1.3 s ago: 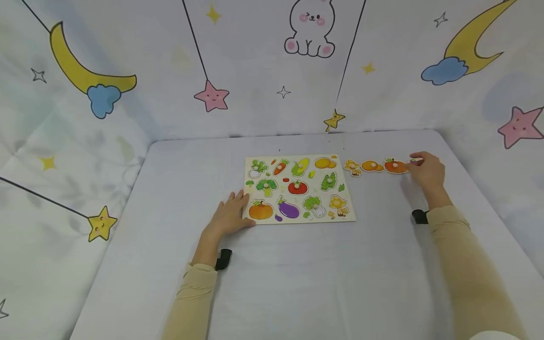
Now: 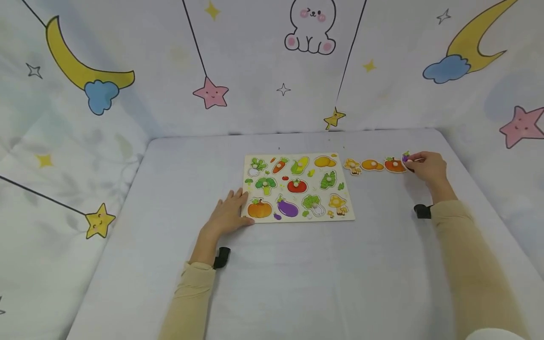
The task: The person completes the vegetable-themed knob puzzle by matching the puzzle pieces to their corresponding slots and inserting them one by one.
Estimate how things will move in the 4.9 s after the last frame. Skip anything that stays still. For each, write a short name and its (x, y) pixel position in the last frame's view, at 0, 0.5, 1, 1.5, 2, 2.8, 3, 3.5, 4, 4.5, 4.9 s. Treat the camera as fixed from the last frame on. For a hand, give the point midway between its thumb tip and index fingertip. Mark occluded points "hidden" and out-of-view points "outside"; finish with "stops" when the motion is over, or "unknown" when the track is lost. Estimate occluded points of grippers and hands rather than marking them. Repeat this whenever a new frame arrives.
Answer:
purple eggplant puzzle piece: (409, 161) (322, 179) (283, 203) (285, 204) (285, 204) (287, 208) stops
orange pumpkin puzzle piece: (395, 165) (395, 165) (395, 165) (395, 165) (395, 165) (395, 165) (397, 165) (396, 164) (397, 161) (305, 183) (264, 206)
right hand: (412, 162) (323, 182) (284, 205) (285, 208) (285, 208) (388, 162) (400, 163) (399, 164) (399, 161) (308, 183) (269, 206)

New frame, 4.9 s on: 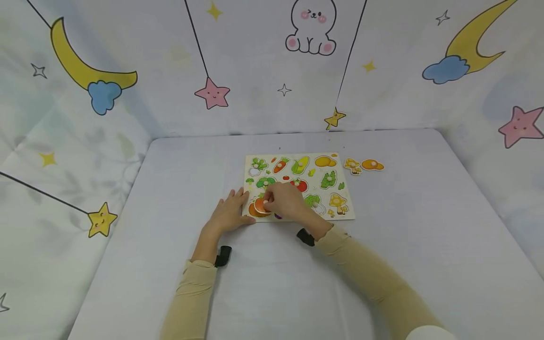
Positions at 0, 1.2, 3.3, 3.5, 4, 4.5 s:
yellow-orange potato puzzle piece: (372, 165) (372, 165) (349, 154) (333, 158) (323, 162) (323, 161)
right hand: (269, 205) (264, 207) (354, 155) (338, 158) (328, 162) (328, 162)

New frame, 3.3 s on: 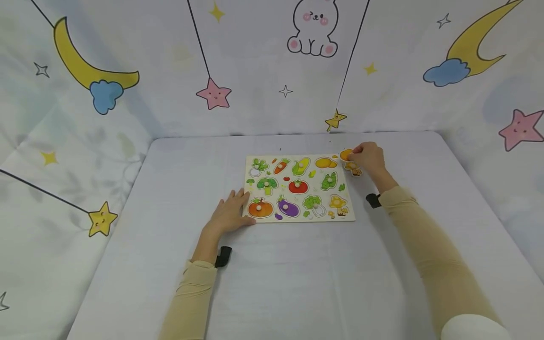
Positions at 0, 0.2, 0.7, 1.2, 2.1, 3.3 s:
yellow-orange potato puzzle piece: (350, 155) (333, 159) (324, 163) stops
yellow mushroom puzzle piece: (354, 169) (354, 169) (354, 169) (354, 169) (353, 167) (340, 199)
right hand: (355, 156) (338, 159) (329, 164) (328, 163) (354, 166) (344, 196)

